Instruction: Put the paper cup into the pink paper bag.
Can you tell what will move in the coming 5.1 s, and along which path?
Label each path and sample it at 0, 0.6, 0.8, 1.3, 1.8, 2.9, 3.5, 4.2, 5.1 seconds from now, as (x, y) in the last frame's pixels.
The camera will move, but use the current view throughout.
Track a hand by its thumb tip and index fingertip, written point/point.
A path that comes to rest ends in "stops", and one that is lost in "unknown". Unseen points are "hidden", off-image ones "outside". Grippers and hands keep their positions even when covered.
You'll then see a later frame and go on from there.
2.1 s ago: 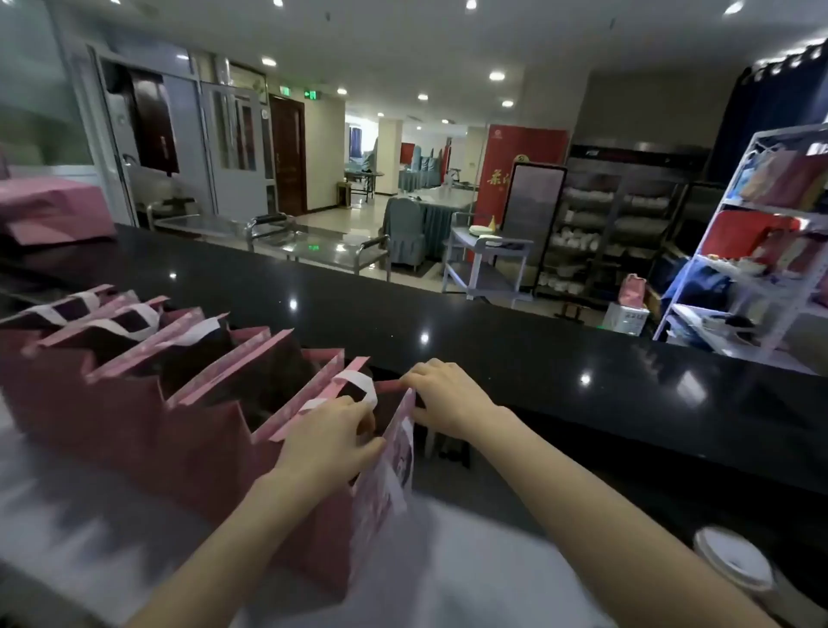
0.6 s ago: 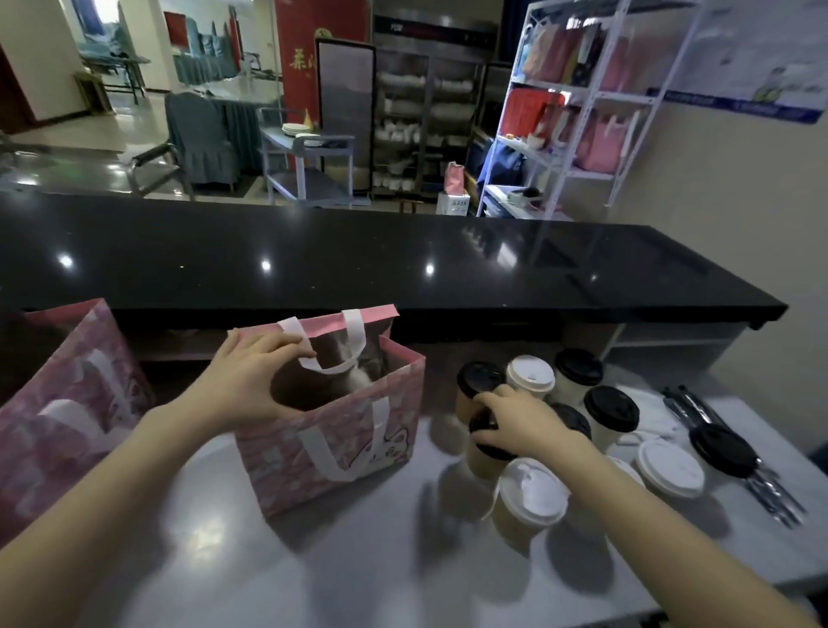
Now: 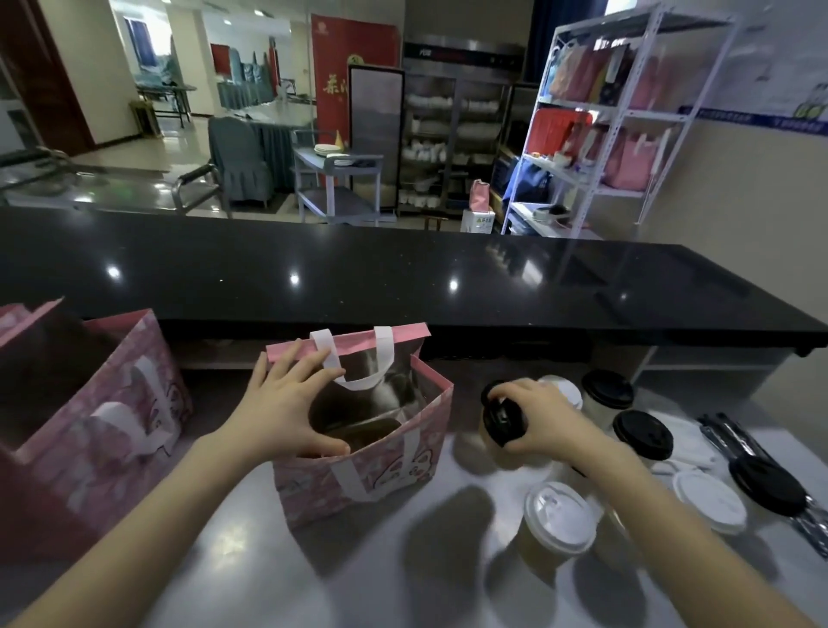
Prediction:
paper cup with black lid: (505, 427) (366, 412) (364, 421) (340, 454) (321, 452) (335, 455) (319, 471) hidden hidden
paper cup with white lid: (555, 528) (555, 528) (555, 528) (555, 528) (555, 528) (555, 528) (555, 528) (555, 528) (522, 441)
left hand: (351, 441)/(346, 361) (349, 460)/(341, 358) (328, 459)/(339, 362) (323, 504)/(342, 372) (320, 506)/(331, 372) (321, 490)/(334, 362) (322, 414)/(344, 354) (397, 405)/(394, 339) (383, 426)/(381, 361)
right hand: (506, 451)/(489, 397) (366, 428)/(344, 371) (366, 445)/(346, 387) (344, 477)/(322, 409) (321, 474)/(307, 404) (350, 453)/(319, 424) (336, 470)/(303, 446) (460, 429)/(443, 406) (515, 467)/(498, 397)

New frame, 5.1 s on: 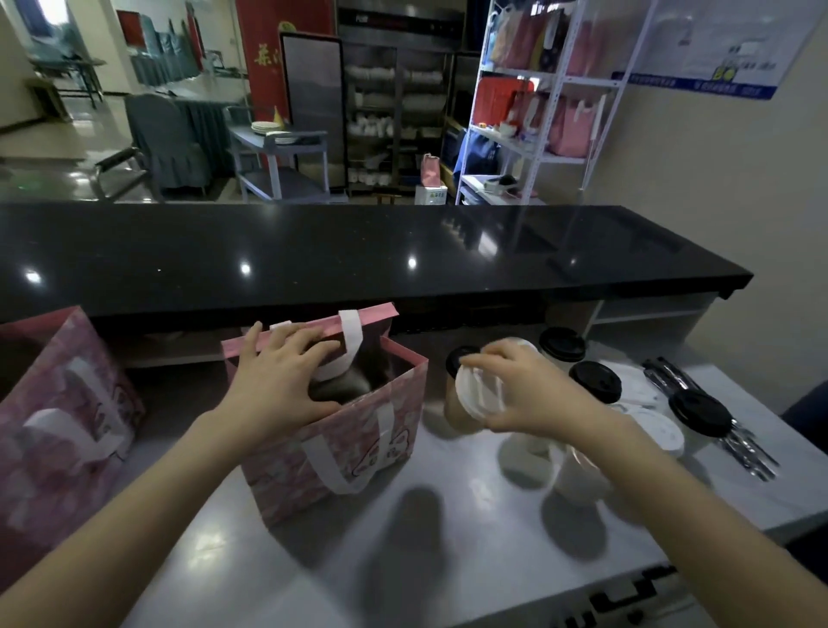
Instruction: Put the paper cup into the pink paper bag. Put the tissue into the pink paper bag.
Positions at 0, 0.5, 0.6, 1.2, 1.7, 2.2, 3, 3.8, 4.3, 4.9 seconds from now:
pink paper bag with white handles: (331, 421) (341, 430) (339, 429) (344, 427) (347, 428) (345, 426) (354, 429) (293, 408) stops
paper cup with white lid: (483, 392) (338, 350) (335, 380) (362, 417) (351, 429) (347, 429) (354, 389) stops
left hand: (348, 400)/(341, 335) (340, 424)/(308, 330) (344, 428)/(302, 331) (337, 465)/(311, 354) (343, 472)/(316, 356) (336, 455)/(315, 347) (314, 380)/(317, 330) (466, 369)/(463, 345) (660, 370)/(658, 368) (611, 372)/(603, 362)
right hand: (480, 422)/(459, 359) (354, 370)/(314, 306) (351, 400)/(311, 346) (378, 433)/(342, 388) (370, 446)/(339, 399) (367, 437)/(334, 399) (351, 393)/(378, 386) (513, 372)/(505, 358) (706, 369)/(694, 362) (639, 371)/(624, 358)

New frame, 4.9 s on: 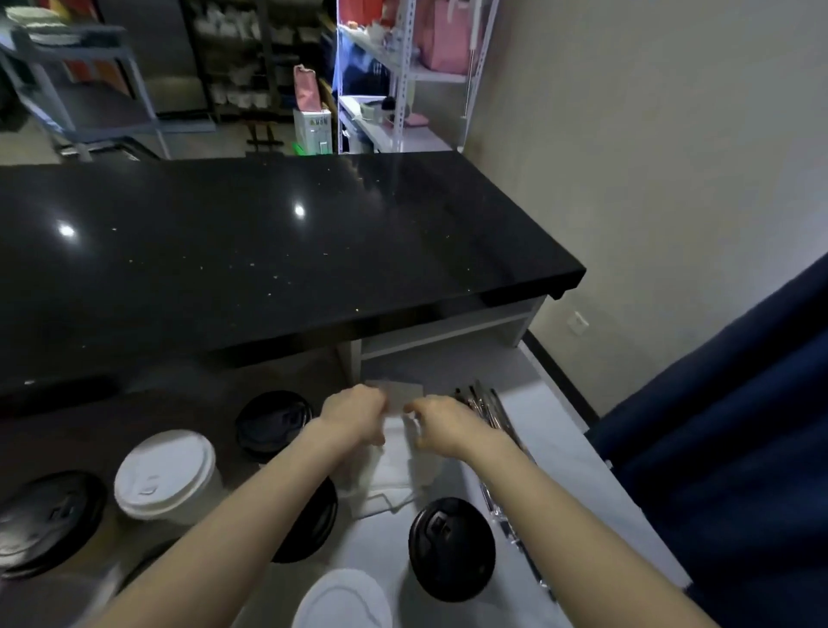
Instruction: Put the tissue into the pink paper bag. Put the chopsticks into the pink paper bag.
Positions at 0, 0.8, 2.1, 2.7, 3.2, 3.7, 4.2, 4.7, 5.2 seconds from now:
white tissue: (395, 447) (403, 432) (361, 461) outside outside outside outside stops
left hand: (379, 439)/(378, 416) (386, 425)/(392, 407) (329, 462)/(325, 437) unknown
right hand: (415, 436)/(406, 408) (422, 430)/(420, 410) (388, 465)/(392, 443) unknown

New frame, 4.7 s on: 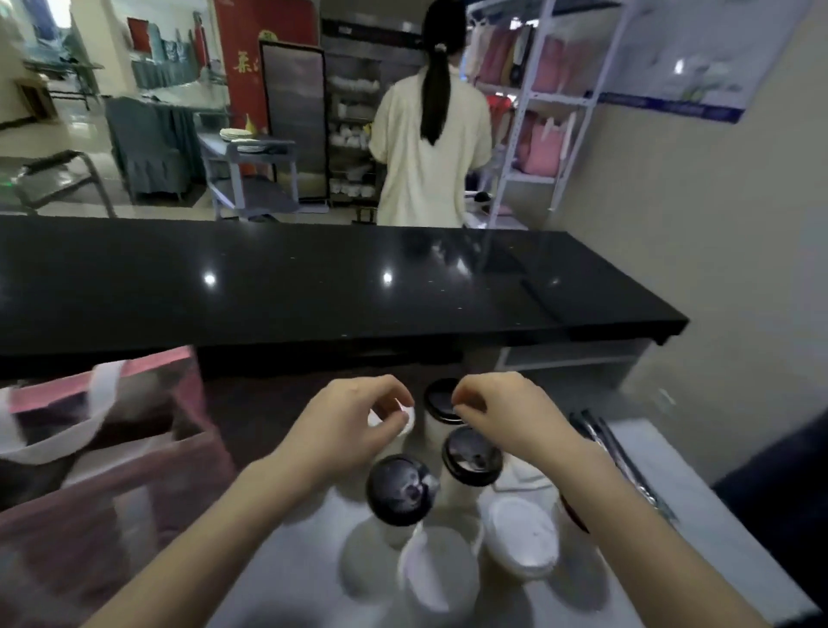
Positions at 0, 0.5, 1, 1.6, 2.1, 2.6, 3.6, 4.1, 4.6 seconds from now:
pink paper bag with white handles: (103, 486) (103, 486) (103, 486) (103, 486) (103, 486) (103, 486) outside (1, 511) (40, 498)
wrapped dark chopsticks: hidden hidden (636, 463) (640, 452) (604, 394) (328, 401) (42, 478) hidden hidden
left hand: (401, 417)/(408, 408) (621, 448)/(623, 446) (618, 452)/(623, 436) (620, 436)/(619, 433) (582, 393)/(600, 382) (290, 418)/(301, 400) outside outside outside
right hand: (457, 405)/(453, 402) (660, 478)/(662, 479) (650, 487)/(651, 490) (666, 467)/(655, 466) (640, 402)/(621, 393) (360, 398)/(354, 391) (121, 454)/(79, 450) (101, 415)/(79, 370) (116, 379)/(110, 358)

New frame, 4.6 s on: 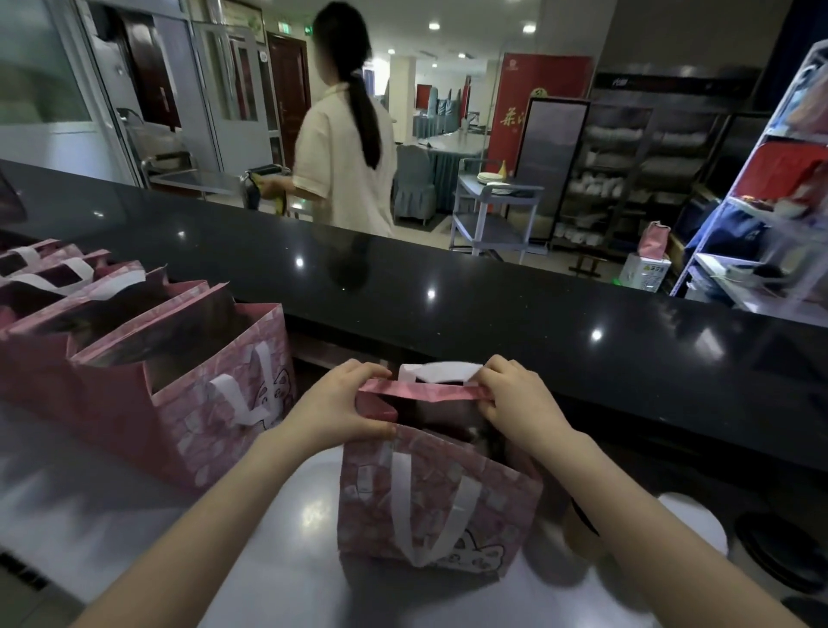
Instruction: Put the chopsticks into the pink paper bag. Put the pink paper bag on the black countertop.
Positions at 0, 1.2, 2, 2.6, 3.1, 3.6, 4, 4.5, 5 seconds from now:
pink paper bag with white handles: (437, 477) (437, 501) (440, 501) (441, 501) (432, 500) (420, 506) (416, 526) outside outside
left hand: (397, 429)/(392, 373) (361, 457)/(370, 445) (425, 437)/(427, 412) (423, 446)/(424, 420) (370, 443)/(365, 436) (351, 460)/(380, 470) (367, 560)/(369, 526) outside outside
right hand: (474, 395)/(468, 375) (505, 454)/(501, 446) (472, 429)/(459, 412) (473, 441)/(470, 422) (517, 443)/(509, 441) (503, 485)/(518, 467) outside/(471, 556) outside outside

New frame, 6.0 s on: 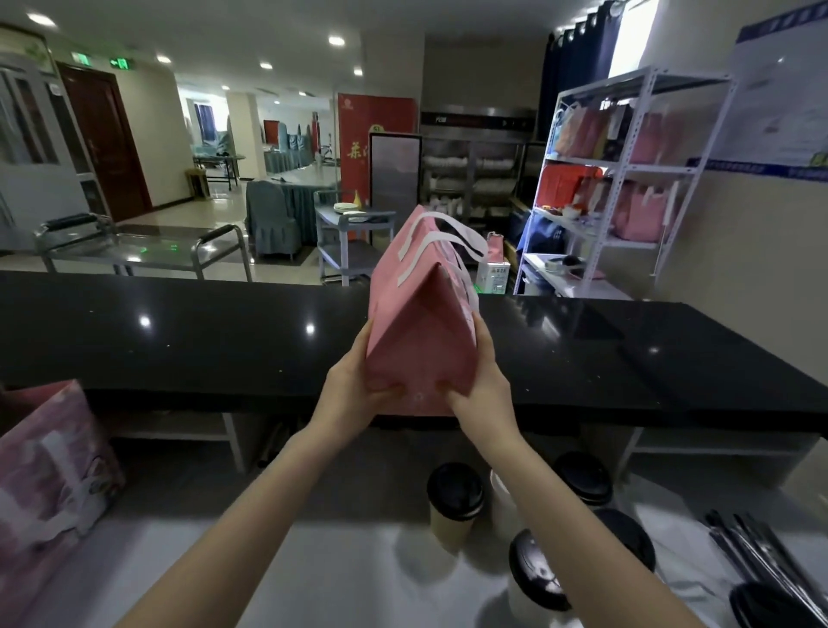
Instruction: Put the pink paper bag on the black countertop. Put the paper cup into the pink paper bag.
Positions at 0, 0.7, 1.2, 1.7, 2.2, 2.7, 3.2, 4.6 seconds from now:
pink paper bag with white handles: (422, 317) (351, 288) stops
pink paper bag with white handles: (49, 479) (49, 479) (49, 479) (49, 479) (49, 479) (32, 503) (70, 521) (310, 510)
left hand: (407, 393)/(379, 313) (330, 341)/(316, 286) (316, 340)/(298, 292) (188, 444)/(196, 437) outside outside outside (221, 475)/(224, 432)
right hand: (439, 383)/(477, 306) (366, 330)/(384, 274) (358, 336)/(382, 283) (308, 418)/(299, 397) (126, 554)/(110, 538) outside (22, 450)/(20, 457) (424, 485)/(425, 457)

